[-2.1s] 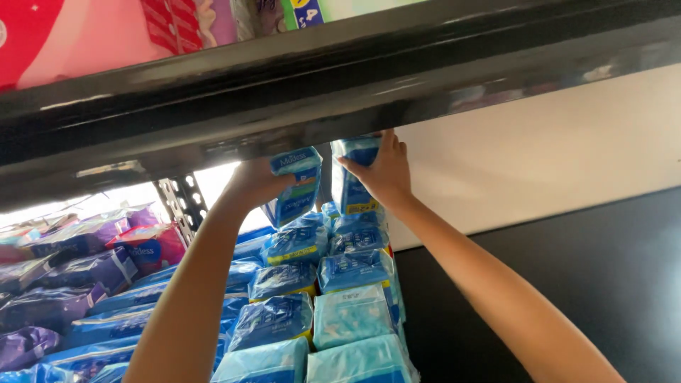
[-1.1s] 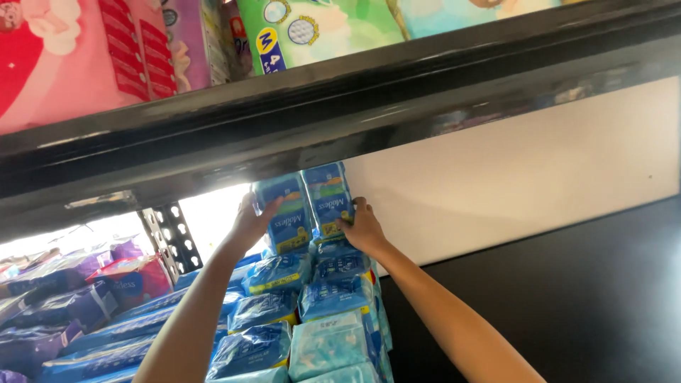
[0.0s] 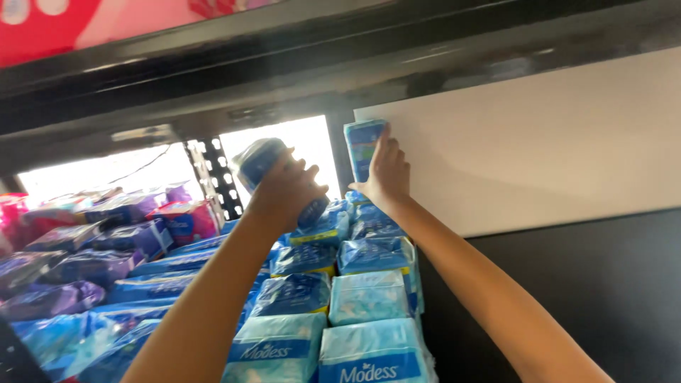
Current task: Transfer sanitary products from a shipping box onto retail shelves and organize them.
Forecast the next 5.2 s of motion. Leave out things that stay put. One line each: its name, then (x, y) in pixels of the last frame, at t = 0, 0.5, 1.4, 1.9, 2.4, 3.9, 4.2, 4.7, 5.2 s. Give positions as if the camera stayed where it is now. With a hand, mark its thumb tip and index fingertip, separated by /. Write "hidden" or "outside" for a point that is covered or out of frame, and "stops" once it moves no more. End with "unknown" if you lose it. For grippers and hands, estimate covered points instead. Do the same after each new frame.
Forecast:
blue Modess pad pack: (275, 179) (224, 180) (233, 236) (236, 243) (228, 229) (357, 178) (353, 182) (353, 182) hidden
blue Modess pad pack: (365, 154) (349, 157) (378, 198) (364, 197) (349, 153) (357, 150) (354, 153) (352, 153) hidden
left hand: (296, 210)/(325, 189) (267, 218)/(274, 220) (232, 244)/(217, 191) (226, 224)/(172, 214) (212, 220)/(162, 182) (332, 155)/(322, 158) (310, 143)/(313, 148) (313, 151)/(306, 160) (421, 170)/(402, 152)
right hand: (348, 185)/(389, 125) (377, 182)/(357, 127) (381, 160)/(391, 168) (367, 163)/(396, 142) (332, 148)/(363, 105) (368, 182)/(381, 146) (364, 188)/(370, 157) (365, 183)/(369, 169) (444, 212)/(448, 183)

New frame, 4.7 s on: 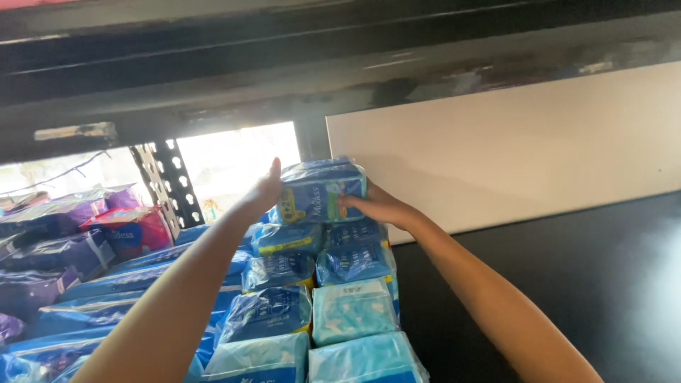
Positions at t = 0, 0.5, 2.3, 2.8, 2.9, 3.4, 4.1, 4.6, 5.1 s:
left hand: (278, 165)/(270, 173) (411, 204)/(386, 179) outside unknown
right hand: (337, 202)/(340, 185) (431, 245)/(432, 210) unknown

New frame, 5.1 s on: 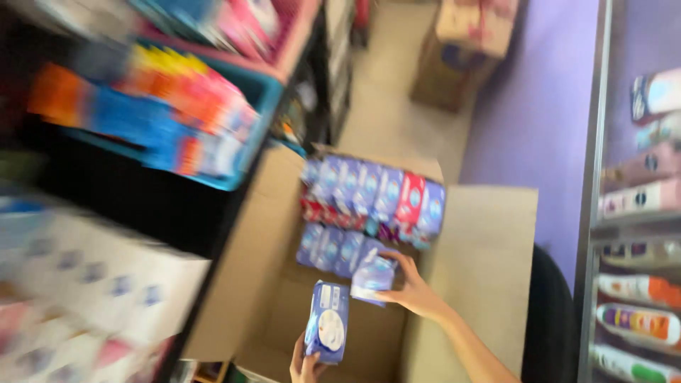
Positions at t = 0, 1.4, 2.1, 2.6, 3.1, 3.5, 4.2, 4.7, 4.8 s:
purple pad pack: (373, 277) outside hidden hidden hidden hidden hidden hidden outside
purple pad pack: (328, 321) outside outside stops
purple pad pack: (350, 255) (350, 255) (350, 255) (350, 255) (350, 255) (382, 235) (383, 250) (333, 307) (322, 312)
purple pad pack: (330, 250) (330, 250) (330, 250) (330, 250) (330, 250) (366, 228) (355, 271) (286, 337) (274, 334)
left hand: (319, 350)/(308, 328) outside (279, 295)/(277, 276) (356, 331)/(349, 314) (369, 274)/(356, 256) (372, 266)/(351, 252) (354, 304)/(348, 296) (290, 345)/(295, 320) (274, 343)/(284, 316)

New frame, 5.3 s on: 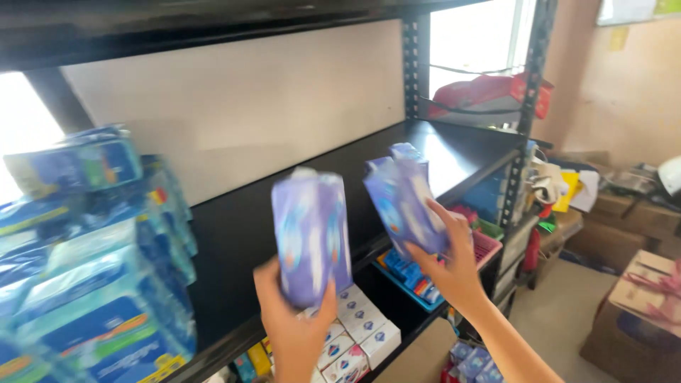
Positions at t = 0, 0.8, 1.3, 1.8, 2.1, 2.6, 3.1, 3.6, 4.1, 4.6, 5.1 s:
purple pad pack: (405, 207) (370, 187) hidden hidden hidden hidden hidden hidden hidden (373, 193) (373, 193)
purple pad pack: (311, 239) (347, 200) hidden hidden hidden hidden hidden hidden hidden (354, 201) (354, 201)
purple pad pack: outside outside outside outside outside outside outside outside outside (431, 256) (329, 224)
purple pad pack: outside outside outside outside outside outside outside outside outside (349, 290) (301, 238)
left hand: (331, 283)/(290, 258) (368, 228)/(339, 192) outside/(432, 353) outside outside outside outside outside outside (375, 328)/(331, 318) (324, 252)/(292, 233)
right hand: (410, 249)/(431, 204) (377, 209)/(378, 179) (474, 357)/(483, 344) outside outside outside outside outside outside (434, 292)/(458, 252) (335, 240)/(342, 216)

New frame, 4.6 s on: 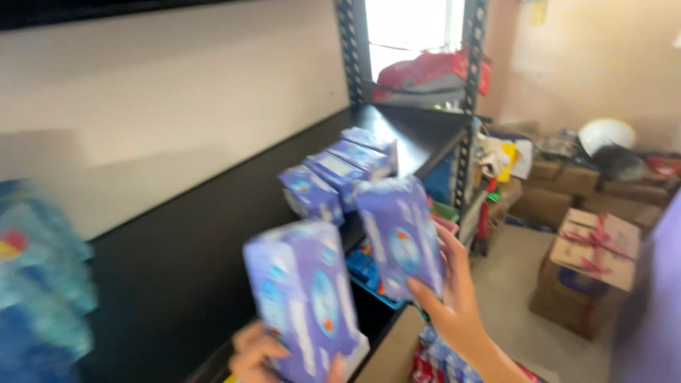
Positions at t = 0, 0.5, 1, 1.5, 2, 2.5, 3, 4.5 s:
purple pad pack: (400, 239) (272, 215) (283, 184) (297, 161) stops
purple pad pack: (303, 298) (232, 239) (253, 203) (284, 182) stops
purple pad pack: (551, 375) (551, 375) (551, 375) (551, 375) (551, 375) (551, 375) (534, 381) (300, 191)
purple pad pack: (512, 350) (512, 350) (512, 350) (512, 350) (512, 350) (512, 350) (490, 351) (169, 259)
left hand: (340, 346)/(279, 344) (264, 255)/(217, 235) (285, 221)/(251, 197) (335, 287)/(305, 254) outside outside/(475, 381) outside/(469, 361) (230, 314)/(140, 316)
right hand: (409, 285)/(432, 231) (279, 235)/(285, 203) (296, 201)/(293, 177) (389, 249)/(390, 223) outside outside outside (335, 241)/(354, 187)

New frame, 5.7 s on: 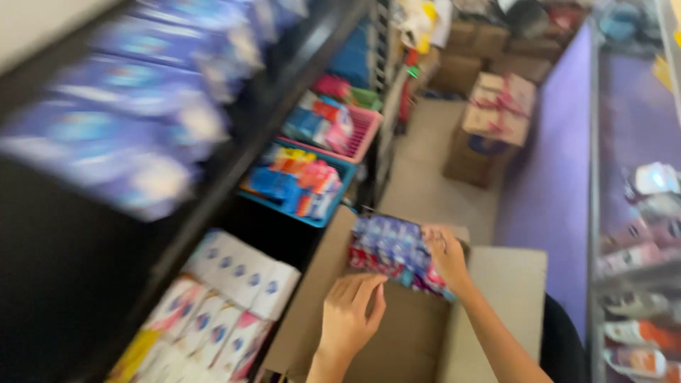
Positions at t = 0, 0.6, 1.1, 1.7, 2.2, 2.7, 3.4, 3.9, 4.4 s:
purple pad pack: (417, 228) (417, 228) (428, 224) (431, 242) (414, 264) (356, 170) (103, 142) (105, 103) hidden
purple pad pack: (399, 224) (399, 224) (409, 220) (407, 251) (378, 282) (323, 267) (51, 192) (36, 157) hidden
left hand: (378, 287)/(380, 277) (405, 255)/(401, 241) (413, 244)/(407, 230) (408, 268)/(391, 259) (383, 309)/(362, 295) unknown
right hand: (430, 233)/(425, 232) (413, 246)/(411, 227) (418, 246)/(421, 235) (431, 259)/(450, 242) (417, 286)/(429, 265) (374, 232)/(397, 170) (130, 186)/(102, 141) (374, 192)/(375, 168) (481, 290)/(479, 286)

